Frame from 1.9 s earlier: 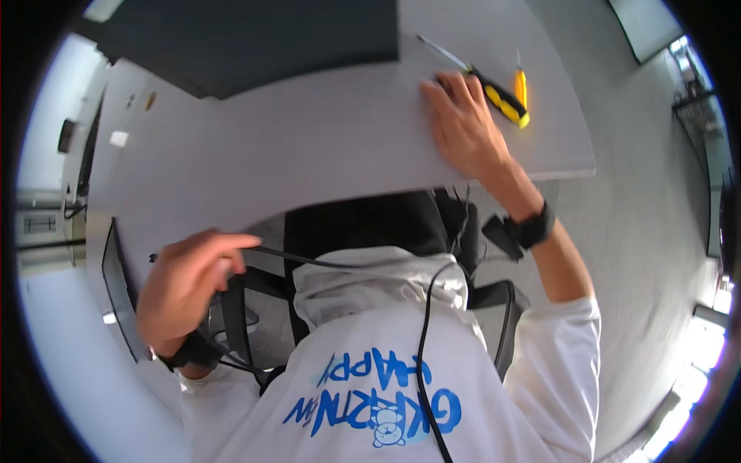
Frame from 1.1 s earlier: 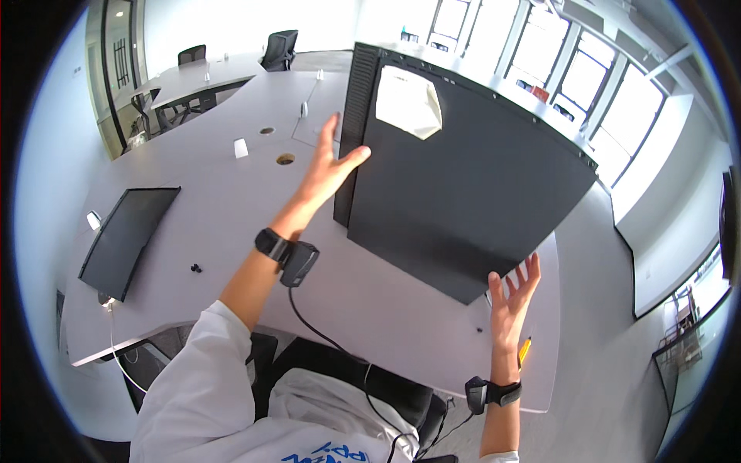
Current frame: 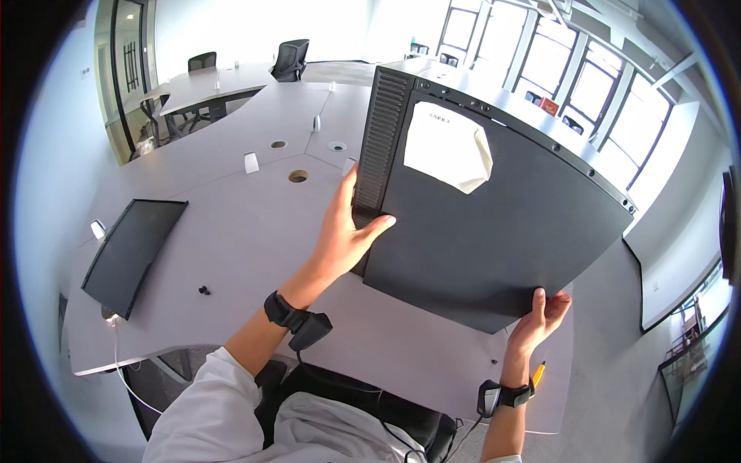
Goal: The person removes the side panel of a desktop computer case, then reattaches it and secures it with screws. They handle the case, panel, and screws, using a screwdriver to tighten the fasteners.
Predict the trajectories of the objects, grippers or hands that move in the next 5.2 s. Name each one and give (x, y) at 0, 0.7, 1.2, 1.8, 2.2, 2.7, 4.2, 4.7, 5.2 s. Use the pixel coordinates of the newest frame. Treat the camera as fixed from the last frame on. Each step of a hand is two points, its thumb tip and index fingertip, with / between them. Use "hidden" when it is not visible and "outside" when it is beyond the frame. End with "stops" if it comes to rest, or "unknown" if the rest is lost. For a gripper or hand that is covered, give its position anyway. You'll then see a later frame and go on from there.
black computer side panel with white label: (486, 214) (489, 213) (493, 239) (496, 231) (501, 234) (502, 228) (482, 228) (477, 244) (478, 227)
left hand: (392, 217)/(363, 165) (389, 214)/(369, 156) (413, 224)/(367, 147) (411, 221)/(354, 145) (407, 228)/(396, 199) (406, 221)/(393, 196) (388, 203)/(363, 170) (385, 201)/(362, 175) (367, 252)/(347, 194)
right hand: (538, 289)/(552, 290) (551, 300)/(557, 306) (577, 301)/(577, 292) (578, 308)/(581, 297) (581, 317)/(586, 300) (577, 311)/(583, 298) (549, 282)/(560, 282) (527, 278)/(565, 261) (516, 280)/(559, 258)

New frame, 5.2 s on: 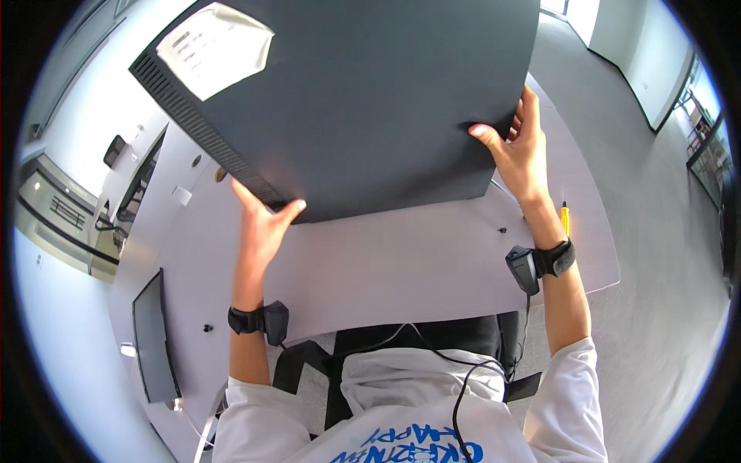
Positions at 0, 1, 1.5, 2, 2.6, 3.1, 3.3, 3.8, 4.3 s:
black computer side panel with white label: (370, 98) (389, 83) (406, 84) (399, 75) (398, 83) (396, 75) (392, 82) (396, 69) (367, 71)
left hand: (298, 198)/(244, 162) (319, 221)/(272, 196) (327, 221)/(274, 197) (328, 216)/(271, 191) (319, 212)/(272, 186) (316, 214)/(271, 192) (315, 213)/(269, 188) (313, 214)/(271, 185) (219, 68)/(131, 62)
right hand: (465, 128)/(505, 77) (481, 146)/(513, 109) (485, 168)/(501, 125) (495, 154)/(514, 114) (490, 148)/(513, 107) (483, 148)/(515, 107) (483, 146)/(520, 103) (484, 148)/(525, 106) (486, 154)/(525, 111)

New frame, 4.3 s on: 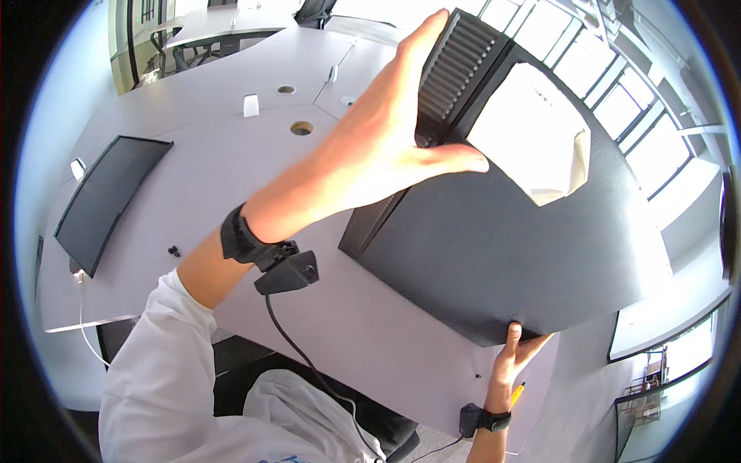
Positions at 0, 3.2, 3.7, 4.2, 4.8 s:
black computer side panel with white label: (521, 220) (599, 267) stops
black thumbscrew: (478, 375) (590, 345) (657, 298) (661, 291) (665, 294)
left hand: (501, 132)/outside (543, 49)/(512, 33) (562, 75)/(522, 44) (575, 88)/(536, 50) (576, 84)/(535, 49)
right hand: (514, 323)/(557, 312) (572, 354)/(574, 349) (650, 292)/(650, 285) (651, 287)/(655, 284) (667, 280)/(643, 283)

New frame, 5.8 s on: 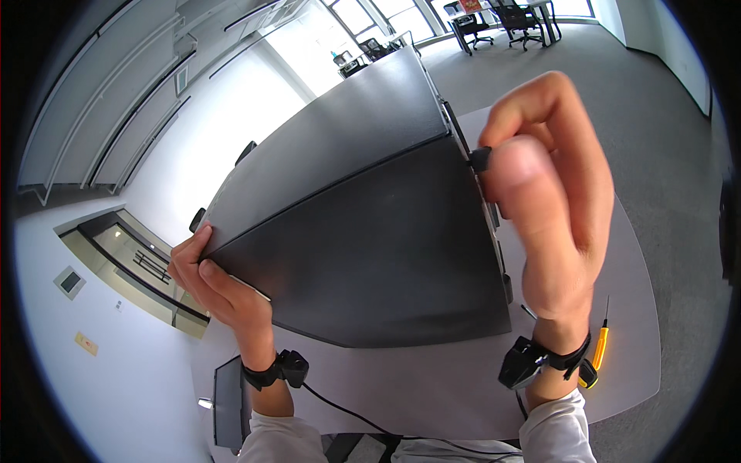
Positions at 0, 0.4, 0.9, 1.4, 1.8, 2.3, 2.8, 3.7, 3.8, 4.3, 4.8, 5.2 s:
black thumbscrew: (480, 160) (484, 155) (483, 156) (484, 151) (487, 145) (491, 138) hidden hidden hidden hidden hidden hidden
left hand: (200, 261)/(209, 229) (201, 258)/(210, 227) (205, 258)/(211, 225) (202, 257)/(209, 224) (206, 254)/(213, 221) (208, 251)/(214, 220) (210, 253)/(216, 219) (342, 275)/(273, 238) (361, 293)/(313, 261) (360, 306)/(316, 276) (324, 313)/(301, 292) (268, 393)/(265, 384)
right hand: (494, 154)/(492, 161) (488, 126)/(492, 175) (507, 134)/(491, 147) (486, 136)/(486, 147) (489, 137)/(489, 147) (501, 141)/(500, 138) (486, 119)/(503, 162) (554, 81)/(543, 79) (554, 81)/(545, 78) (592, 66)/(584, 37) (581, 36)/(565, 35) (593, 166)/(584, 171)

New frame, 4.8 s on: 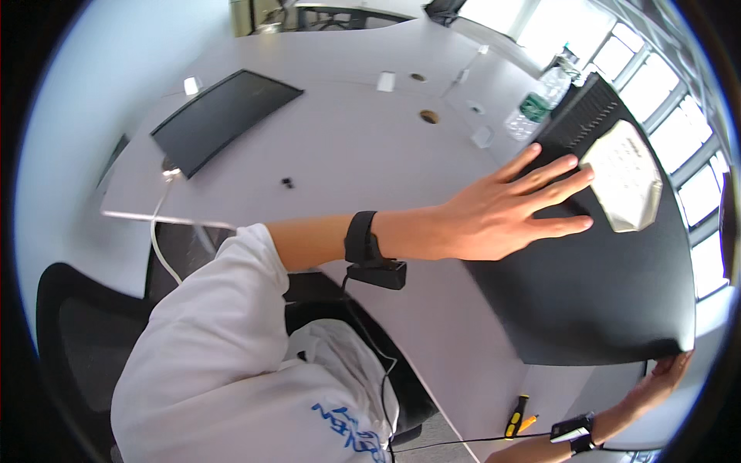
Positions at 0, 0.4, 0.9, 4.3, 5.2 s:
left hand: (532, 231)/(585, 228) (305, 163)/(313, 151) (286, 183)/(293, 171) unknown
right hand: (688, 354)/(687, 341) (643, 374)/(634, 367) (576, 405)/(564, 407) outside outside

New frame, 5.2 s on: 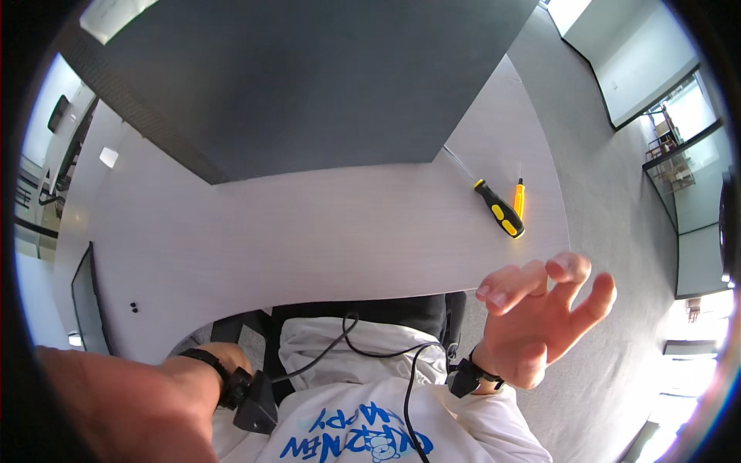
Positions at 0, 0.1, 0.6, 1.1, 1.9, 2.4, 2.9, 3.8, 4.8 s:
black thumbscrew: hidden hidden hidden hidden (432, 174) (389, 209) (392, 205) (396, 199) hidden
right hand: (525, 369)/(605, 266) (524, 331)/(583, 243) (372, 276)/(373, 248) (398, 241)/(401, 228) (425, 179)/(446, 150) (389, 215)/(388, 207) (407, 219)/(405, 214) (402, 205)/(401, 194) (381, 189)/(386, 199)

